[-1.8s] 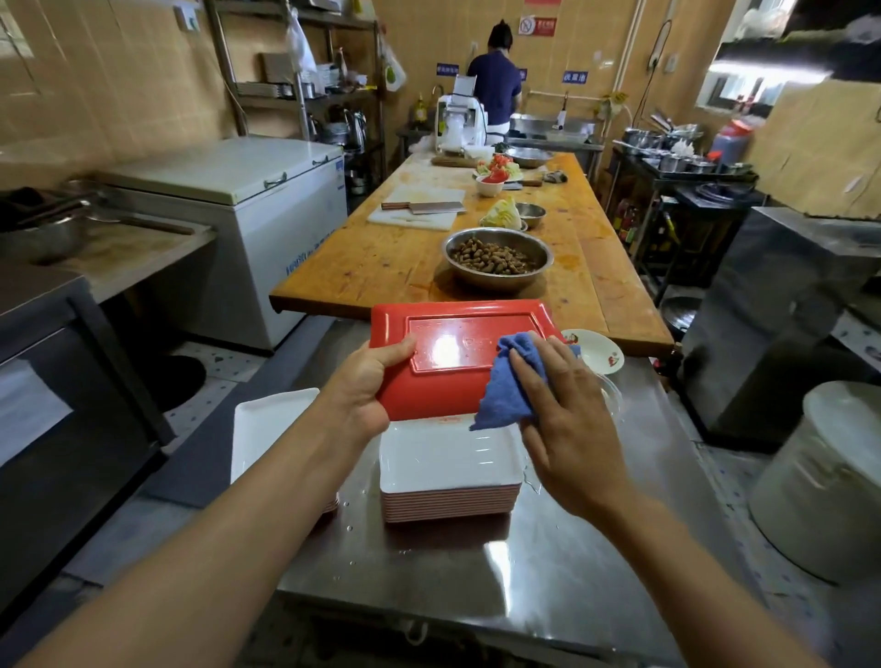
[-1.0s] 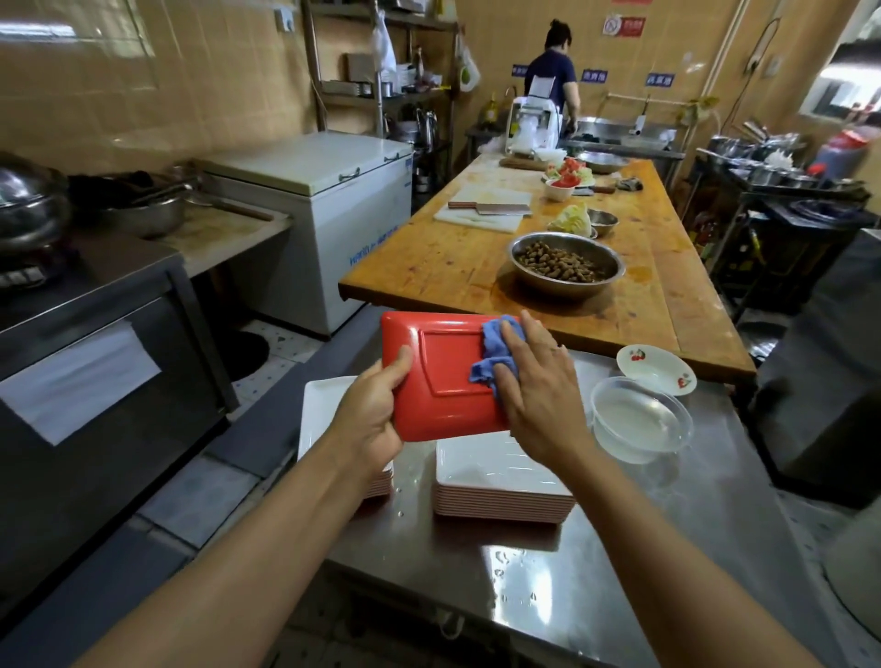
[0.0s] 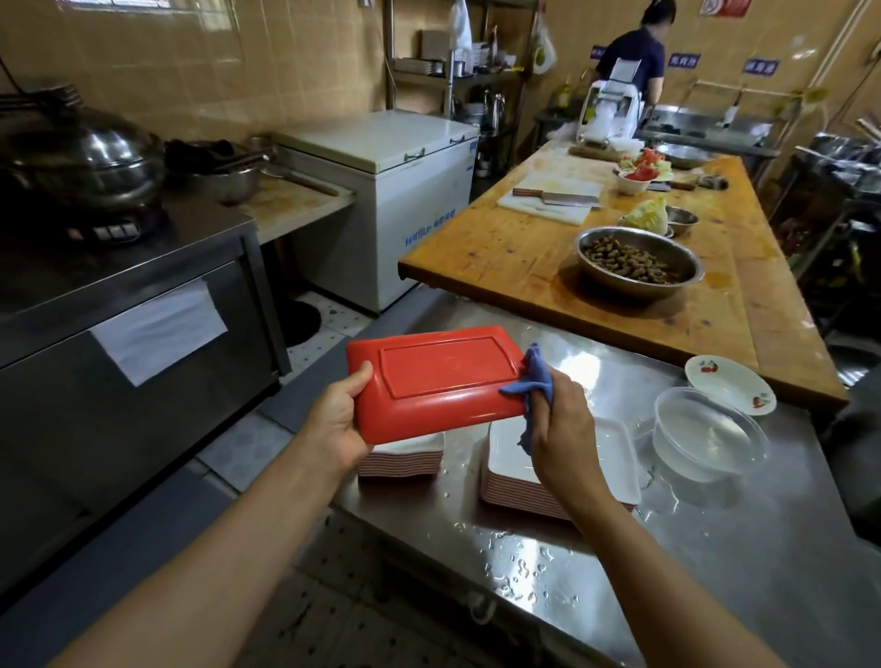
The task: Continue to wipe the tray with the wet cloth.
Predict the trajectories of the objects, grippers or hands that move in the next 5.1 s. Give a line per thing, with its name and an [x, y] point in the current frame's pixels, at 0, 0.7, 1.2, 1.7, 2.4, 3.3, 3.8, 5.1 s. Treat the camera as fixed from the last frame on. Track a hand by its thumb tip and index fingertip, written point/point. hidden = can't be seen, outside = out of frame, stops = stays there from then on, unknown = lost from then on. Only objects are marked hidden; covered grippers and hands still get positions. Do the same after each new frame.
blue cloth: [533, 386] [508, 419] [531, 427] [567, 443] [657, 542] [618, 539] [626, 525] [727, 457]
red and white rectangular tray: [440, 381] [403, 386] [402, 403] [399, 400] [403, 409] stops
red and white rectangular tray: [557, 457] [557, 457] [557, 457] [557, 457] [557, 457] [561, 449] [577, 427] [702, 361]
stack of red and white trays: [553, 472] [553, 472] [553, 472] [553, 472] [553, 472] [552, 469] [568, 450] [661, 379]
left hand: [380, 365]/[394, 369] [407, 408]/[418, 400] [404, 438]/[416, 425] [440, 436]/[434, 418] [499, 420]/[476, 425] [501, 415]/[516, 432] [521, 388]/[528, 403] [662, 330]/[645, 337]
right hand: [536, 385]/[526, 364] [501, 402]/[504, 402] [533, 414]/[531, 403] [569, 437]/[568, 424] [651, 497]/[656, 517] [612, 495]/[609, 499] [627, 483]/[619, 487] [726, 429]/[722, 439]

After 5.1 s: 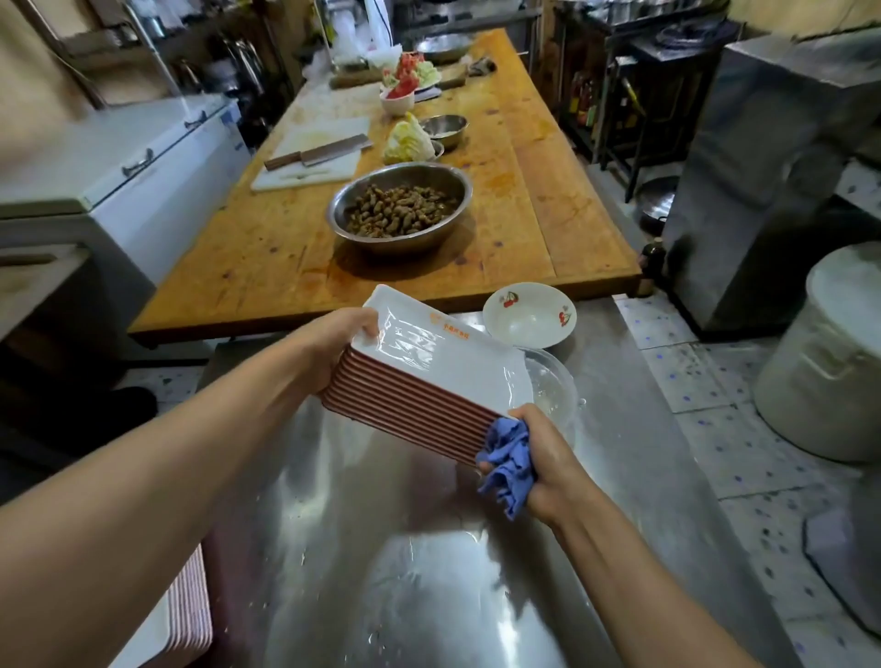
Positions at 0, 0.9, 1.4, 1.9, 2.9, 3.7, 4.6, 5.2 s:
blue cloth: [507, 464] [484, 457] [491, 478] [474, 535] outside [450, 663] [361, 550] [259, 592]
red and white rectangular tray: [443, 351] [479, 323] [480, 338] [396, 403] [355, 587] [333, 607] stops
stack of red and white trays: [429, 376] [451, 342] [454, 360] [377, 437] [350, 608] [345, 614] [355, 617] [355, 617]
left hand: [380, 337]/[377, 346] [435, 267]/[401, 254] [442, 281]/[410, 265] [309, 399]/[317, 391] [271, 624]/[279, 598] [271, 632]/[277, 616] [253, 646]/[266, 556] [257, 640]/[270, 574]
right hand: [498, 424]/[494, 445] [485, 424]/[474, 433] [491, 439]/[468, 448] [467, 487]/[464, 511] [431, 636]/[432, 634] [412, 595]/[455, 575] [333, 590]/[360, 566] [254, 587]/[261, 573]

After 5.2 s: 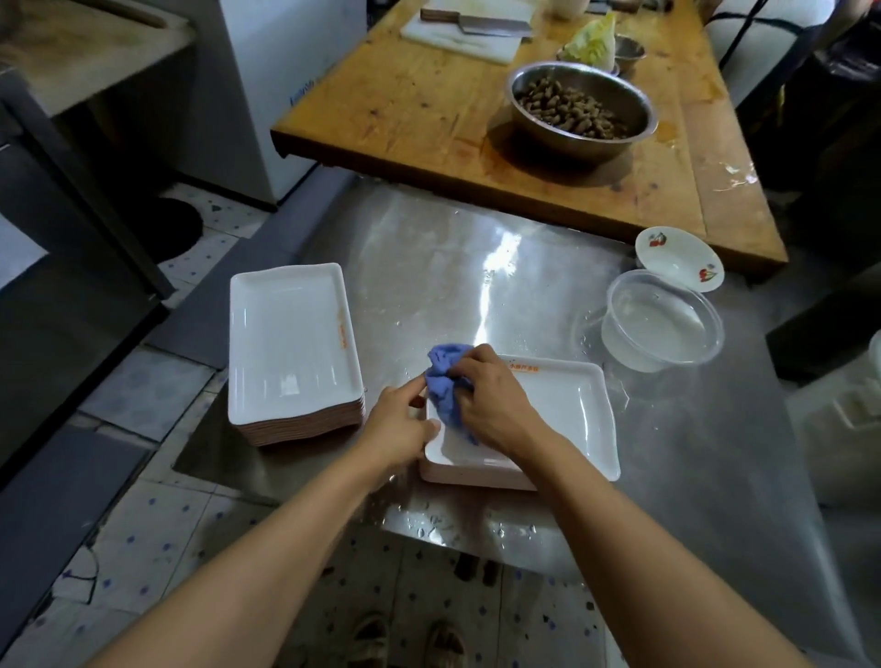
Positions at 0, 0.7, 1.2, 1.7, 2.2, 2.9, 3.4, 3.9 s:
blue cloth: [446, 386] [528, 437] [479, 386] [575, 453] [650, 450] [691, 439] [468, 248] [462, 246]
red and white rectangular tray: [526, 417] [526, 417] [526, 417] [526, 417] [519, 414] [554, 374] [452, 375] [430, 387]
left hand: [431, 422]/[445, 378] [432, 410]/[436, 360] [428, 410]/[442, 365] [424, 404]/[437, 363] [532, 468]/[532, 402] [553, 372]/[547, 355] [425, 331]/[449, 309] [387, 314]/[415, 282]
right hand: [449, 379]/[444, 372] [539, 455]/[530, 444] [479, 400]/[479, 385] [593, 468]/[575, 443] [684, 471]/[658, 462] [704, 431]/[705, 417] [488, 242]/[483, 229] [479, 206]/[481, 171]

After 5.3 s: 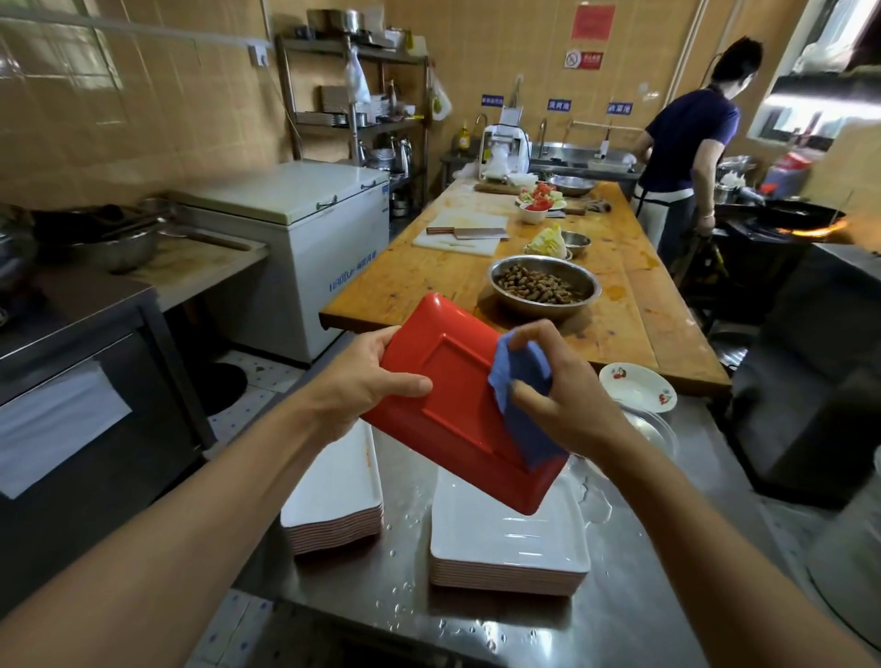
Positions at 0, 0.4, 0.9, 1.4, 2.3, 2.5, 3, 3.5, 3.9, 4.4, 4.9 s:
blue cloth: [520, 395] [505, 386] [521, 429] [405, 418] [448, 467] [454, 471] [482, 479] [554, 491] [554, 512] [480, 478] [449, 519]
red and white rectangular tray: [468, 402] [452, 397] [459, 392] [447, 413] [331, 438] [332, 465] [332, 461] stops
left hand: [436, 388]/[442, 343] [415, 384]/[415, 348] [413, 376]/[411, 372] [383, 390]/[401, 389] [331, 454]/[342, 440] [331, 490]/[345, 468] [341, 519]/[346, 479] [444, 514]/[434, 481] [434, 521]/[442, 494] [436, 523]/[441, 489] [440, 519]/[441, 485]
right hand: [512, 382]/[504, 348] [507, 369]/[501, 340] [516, 443]/[519, 393] [398, 408]/[399, 359] [440, 441]/[444, 427] [448, 447]/[450, 432] [479, 460]/[480, 443] [556, 515]/[563, 481] [562, 539]/[555, 524] [491, 488]/[487, 481] [453, 531]/[446, 521]

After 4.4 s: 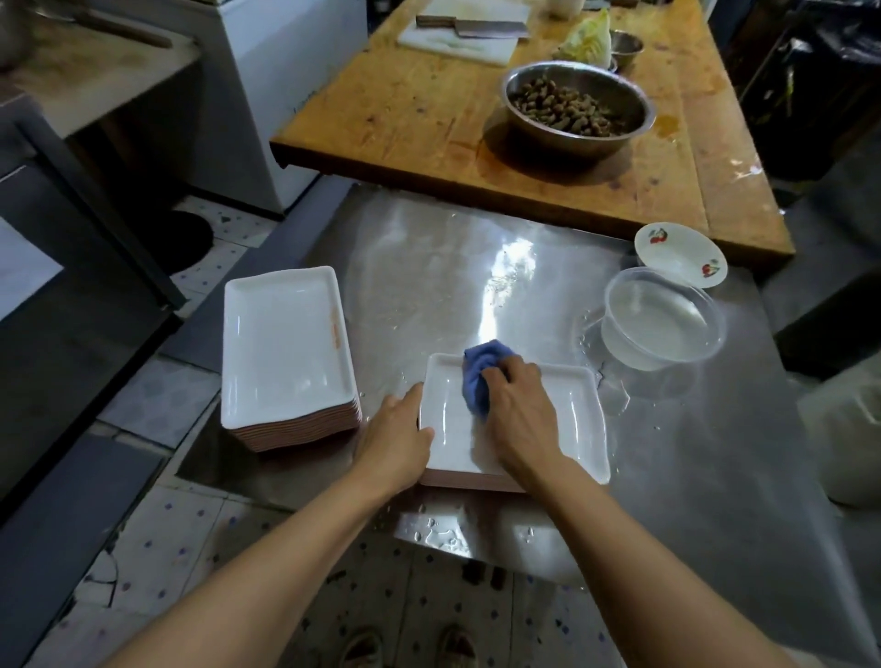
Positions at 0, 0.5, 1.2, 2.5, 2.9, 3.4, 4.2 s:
blue cloth: [480, 372] [440, 421] [564, 441] [632, 453] [653, 450] [634, 311] [481, 192]
red and white rectangular tray: [513, 417] [513, 417] [513, 417] [504, 415] [516, 416] [492, 357] [412, 351]
left hand: [424, 422]/[431, 382] [429, 420]/[431, 378] [423, 418]/[438, 374] [508, 471]/[515, 405] [494, 452]/[529, 427] [474, 348]/[483, 310] [357, 327]/[353, 279]
right hand: [494, 385]/[489, 375] [445, 438]/[437, 423] [568, 461]/[569, 450] [660, 461]/[652, 471] [678, 446]/[665, 455] [654, 326]/[642, 295] [505, 221]/[522, 130]

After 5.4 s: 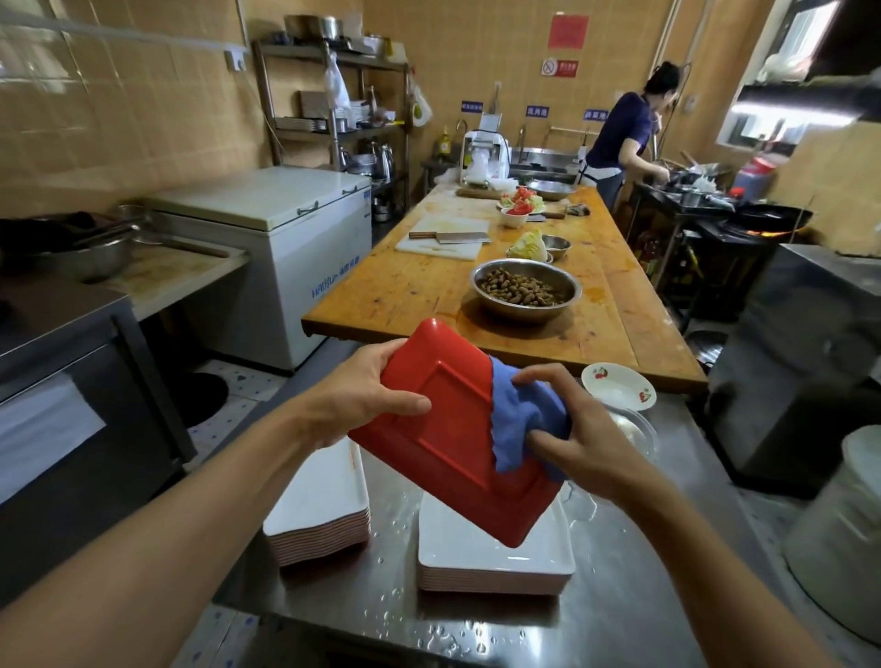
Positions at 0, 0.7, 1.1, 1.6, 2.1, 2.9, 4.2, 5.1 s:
blue cloth: [522, 415] [496, 376] [488, 407] [366, 396] [427, 403] [448, 480] [542, 536] [441, 490]
red and white rectangular tray: [461, 430] [437, 410] [437, 400] [412, 409] [335, 424] [305, 464] [317, 464] [317, 464]
left hand: [436, 405]/[444, 353] [392, 397]/[392, 363] [387, 380]/[384, 375] [350, 390]/[365, 379] [272, 410]/[279, 398] [320, 485]/[335, 466] [430, 533]/[423, 500] [427, 537]/[421, 489]
right hand: [528, 436]/[511, 385] [506, 402]/[497, 362] [494, 443]/[489, 395] [359, 420]/[357, 372] [430, 398]/[421, 394] [447, 475]/[441, 468] [548, 539]/[554, 509] [439, 488]/[435, 487]

